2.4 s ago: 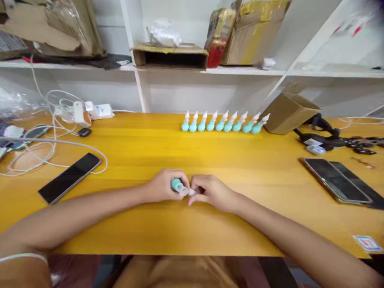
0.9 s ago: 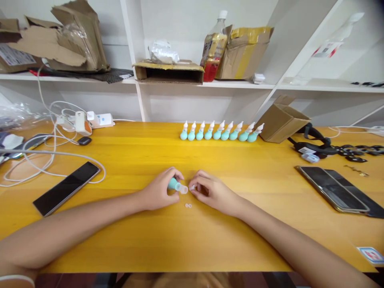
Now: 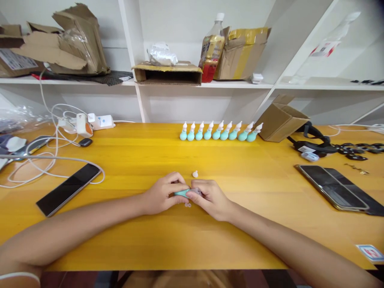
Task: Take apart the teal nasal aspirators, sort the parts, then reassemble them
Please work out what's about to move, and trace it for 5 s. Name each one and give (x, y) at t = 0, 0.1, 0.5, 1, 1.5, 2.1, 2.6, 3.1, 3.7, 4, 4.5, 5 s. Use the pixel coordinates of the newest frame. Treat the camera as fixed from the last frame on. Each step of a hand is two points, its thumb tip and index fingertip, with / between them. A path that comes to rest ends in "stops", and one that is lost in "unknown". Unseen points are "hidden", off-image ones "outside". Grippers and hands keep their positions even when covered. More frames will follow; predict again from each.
teal aspirator bulb: (181, 193) (182, 194) (179, 175) (179, 172) stops
clear plastic chamber: (194, 193) (194, 192) (201, 182) (206, 174) (203, 173) stops
teal aspirator bulb: (183, 135) (183, 135) (183, 135) (183, 135) (183, 135) (183, 135) (183, 135) (180, 185) (183, 190) (180, 189) (178, 193) hidden
white nozzle tip: (185, 125) (185, 125) (185, 125) (185, 125) (185, 125) (185, 125) (189, 142) (195, 172) (198, 183) (196, 187) (193, 196) (193, 195)
clear plastic chamber: (184, 130) (184, 130) (184, 130) (184, 130) (184, 130) (184, 130) (186, 146) (188, 179) (190, 187) (190, 188) hidden hidden
left hand: (190, 201)/(190, 199) (189, 200)/(190, 203) (182, 179)/(181, 174) (181, 177)/(180, 169) (180, 177)/(179, 169) (170, 175)/(174, 164) (172, 176)/(175, 164) (184, 192)/(182, 169) (176, 196)/(193, 185) (178, 199)/(196, 195) (185, 201)/(192, 204) (186, 199)/(188, 202)
right hand: (186, 194)/(197, 203) (188, 194)/(199, 204) (202, 167)/(221, 179) (200, 179)/(210, 182) (202, 178)/(213, 183) (202, 129)/(192, 126) (190, 126)/(185, 130) (203, 175)/(195, 178) (199, 188)/(201, 182) (199, 188)/(198, 187) (194, 199)/(199, 197) (192, 198)/(197, 195)

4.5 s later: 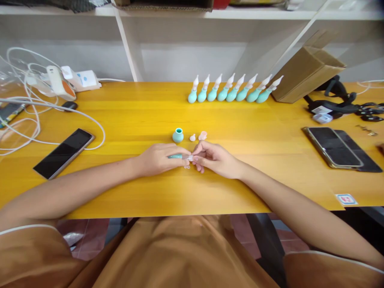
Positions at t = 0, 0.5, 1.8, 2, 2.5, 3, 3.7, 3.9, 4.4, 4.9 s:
white nozzle tip: (191, 158) (190, 158) (190, 157) (190, 157) (191, 156) (191, 155) (192, 164) (194, 165) (191, 166) (189, 168)
left hand: (183, 163)/(189, 166) (184, 161)/(186, 164) (183, 163)/(184, 163) (183, 163)/(184, 163) (184, 169)/(182, 169) (182, 161)/(186, 158) (185, 169)/(190, 163) (186, 169)/(185, 161) (189, 168)/(188, 164) (184, 169)/(184, 166)
right hand: (192, 160)/(197, 159) (189, 160)/(194, 157) (190, 161)/(196, 159) (190, 160)/(197, 158) (191, 159)/(197, 158) (191, 156)/(196, 155) (187, 172)/(197, 171) (190, 176)/(196, 172) (186, 179)/(194, 174) (181, 181)/(192, 174)

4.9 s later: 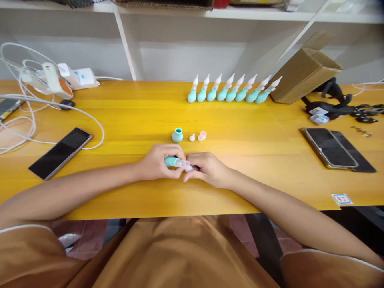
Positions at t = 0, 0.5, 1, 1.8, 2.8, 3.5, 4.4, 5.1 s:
teal aspirator bulb: (171, 162) (172, 163) (170, 157) (169, 156) (168, 157) (174, 160) (174, 150) (172, 144)
white nozzle tip: (189, 168) (207, 162) (200, 162) (194, 146) stops
clear plastic chamber: (182, 164) (181, 166) (179, 160) (177, 159) (177, 158) (188, 161) (211, 156) (211, 146)
left hand: (184, 169)/(184, 166) (174, 167)/(175, 167) (175, 162)/(173, 163) (176, 166)/(175, 161) (176, 164)/(173, 165) (188, 170)/(181, 158) (185, 162)/(179, 150) (176, 147)/(173, 140)
right hand: (181, 181)/(192, 175) (195, 169)/(212, 170) (194, 170)/(210, 165) (194, 148)/(191, 145) (202, 143)/(198, 139) (191, 168)/(204, 169) (207, 169)/(213, 164) (199, 151)/(214, 151)

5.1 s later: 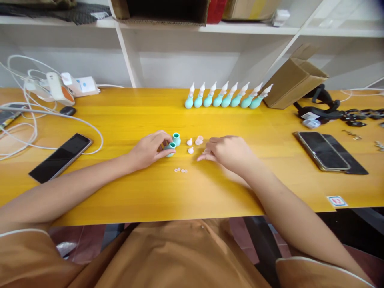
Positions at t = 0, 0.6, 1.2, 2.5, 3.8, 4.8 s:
teal aspirator bulb: (189, 102) (189, 102) (189, 102) (188, 100) (171, 178) (172, 177)
white nozzle tip: (193, 87) (193, 87) (193, 87) hidden (185, 162) (184, 157)
clear plastic chamber: (191, 94) (191, 94) (191, 94) hidden hidden (181, 164)
left hand: (174, 152)/(171, 144) (174, 158)/(172, 140) (175, 157)/(168, 146) (173, 150)/(171, 143) (172, 177)/(176, 178) (176, 175)/(179, 175)
right hand: (197, 155)/(212, 155) (198, 158)/(204, 154) (197, 158)/(206, 153) (202, 90)/(195, 82) (191, 168)/(192, 172) (194, 167)/(195, 170)

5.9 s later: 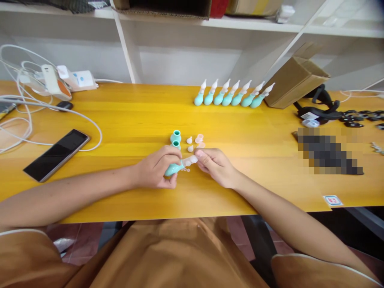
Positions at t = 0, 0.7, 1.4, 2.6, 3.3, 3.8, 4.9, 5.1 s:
teal aspirator bulb: (173, 169) (166, 172) (166, 167) (166, 166) hidden hidden (164, 135) (164, 135)
white nozzle tip: (193, 159) (188, 163) (186, 165) (187, 164) (205, 144) (191, 126) (187, 133) (187, 133)
clear plastic chamber: (186, 163) (173, 176) (173, 171) (174, 169) (171, 153) (169, 142) (176, 128) (180, 129)
left hand: (174, 172)/(183, 166) (180, 170)/(185, 164) (182, 168)/(181, 164) (177, 163)/(179, 164) (170, 171)/(165, 177) (173, 147)/(167, 144) (171, 138)/(173, 124) (172, 140)/(166, 125)
right hand: (196, 152)/(207, 168) (192, 156)/(200, 172) (189, 161)/(193, 175) (191, 159)/(196, 172) (207, 141)/(219, 155) (189, 122)/(198, 130) (183, 113)/(197, 128) (177, 108)/(192, 131)

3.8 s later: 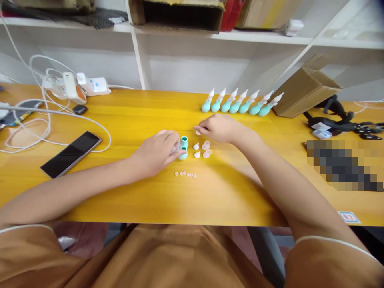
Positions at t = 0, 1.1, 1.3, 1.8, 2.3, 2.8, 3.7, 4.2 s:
teal aspirator bulb: hidden (173, 140) (173, 140) (179, 145) (170, 124) (176, 132) (180, 133) (180, 134)
clear plastic chamber: (177, 147) (186, 134) (190, 135) (192, 140) (200, 137) (204, 135) stops
teal nasal aspirator: (208, 102) (208, 102) (208, 102) (208, 102) (208, 102) (208, 102) (205, 104) (215, 99)
left hand: (180, 152)/(175, 149) (179, 143)/(182, 129) (180, 145)/(176, 130) (190, 148)/(181, 130) (172, 123)/(167, 116) (176, 131)/(176, 126) (175, 135)/(178, 127) (176, 139)/(175, 130)
right hand: (197, 128)/(205, 136) (191, 119)/(204, 134) (189, 115)/(200, 137) (187, 119)/(196, 147) (194, 118)/(210, 130) (195, 127)/(205, 138) (205, 96)/(203, 88) (233, 88)/(220, 72)

